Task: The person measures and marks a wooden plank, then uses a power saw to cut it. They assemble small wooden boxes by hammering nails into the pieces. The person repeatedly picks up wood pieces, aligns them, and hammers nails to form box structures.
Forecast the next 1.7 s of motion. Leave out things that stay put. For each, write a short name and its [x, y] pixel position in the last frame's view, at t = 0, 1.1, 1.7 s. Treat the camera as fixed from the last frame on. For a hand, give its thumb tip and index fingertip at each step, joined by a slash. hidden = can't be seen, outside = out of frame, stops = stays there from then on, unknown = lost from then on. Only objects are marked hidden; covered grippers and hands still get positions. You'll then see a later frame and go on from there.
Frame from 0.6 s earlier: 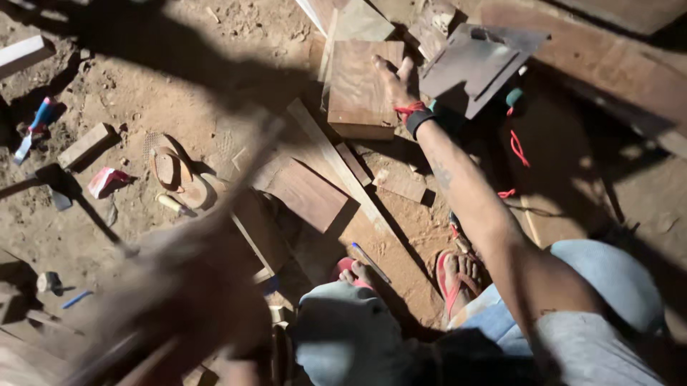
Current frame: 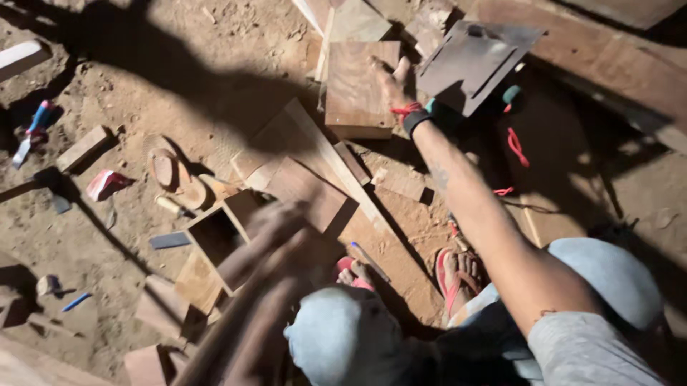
wooden-handled hammer: [288, 220] [364, 221] [372, 248]
partly assembled reddish wooden box: [361, 88] [370, 84] [403, 37]
left hand: [318, 232]/[305, 219] [359, 268]/[348, 252] [379, 294]/[357, 280]
right hand: [366, 49]/[390, 42] [387, 39]/[394, 41] [434, 77]/[441, 53]

